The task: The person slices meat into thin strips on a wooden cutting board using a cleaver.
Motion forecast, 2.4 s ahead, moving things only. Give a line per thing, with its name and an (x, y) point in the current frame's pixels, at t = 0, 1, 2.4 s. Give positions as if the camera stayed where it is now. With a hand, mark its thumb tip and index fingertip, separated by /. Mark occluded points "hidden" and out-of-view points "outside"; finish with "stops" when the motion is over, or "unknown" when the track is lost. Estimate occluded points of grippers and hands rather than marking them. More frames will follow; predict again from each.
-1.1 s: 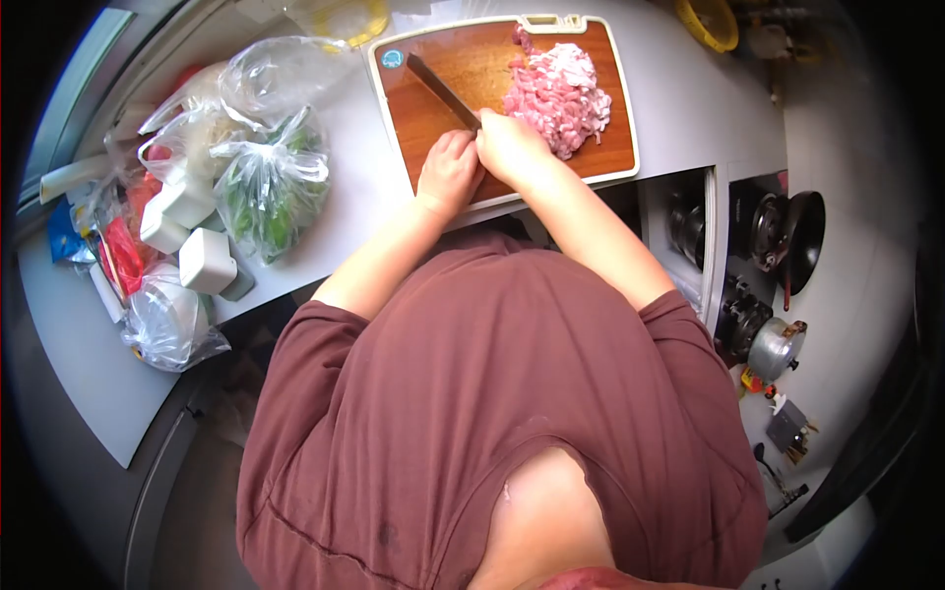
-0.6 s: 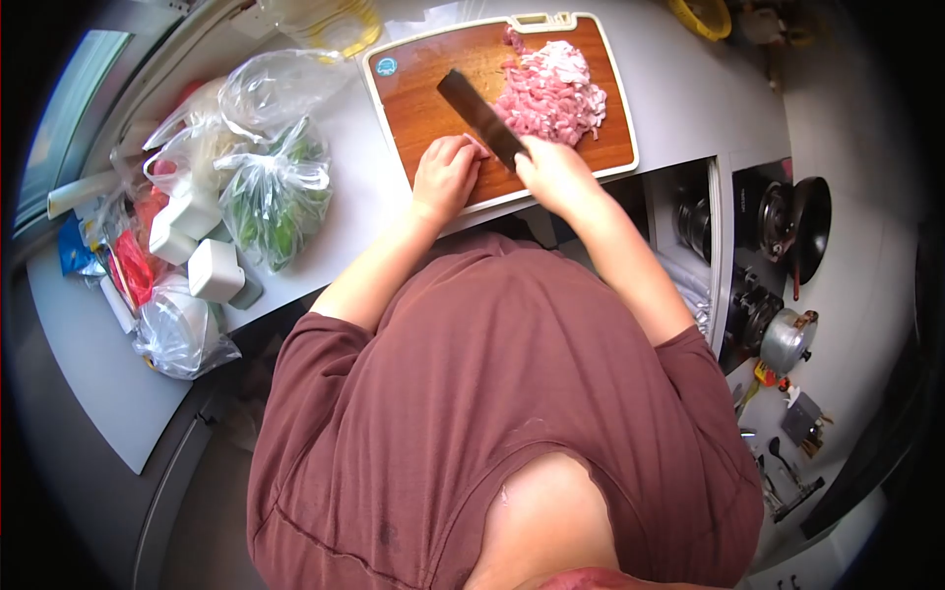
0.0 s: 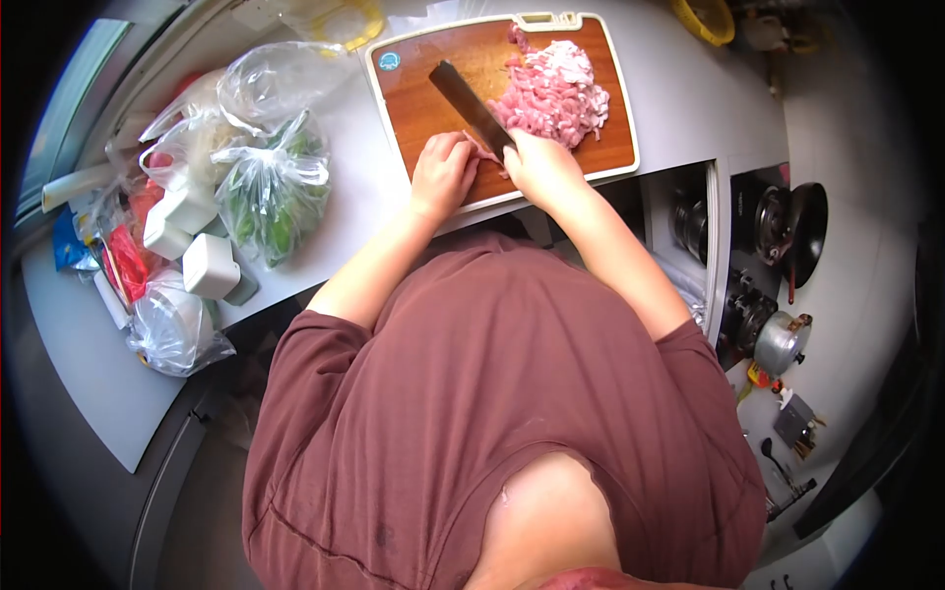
dark-bladed cleaver: (471, 108) (440, 98) (452, 121)
right hand: (507, 152)/(511, 148) (478, 137)/(482, 133) (486, 160)/(489, 157)

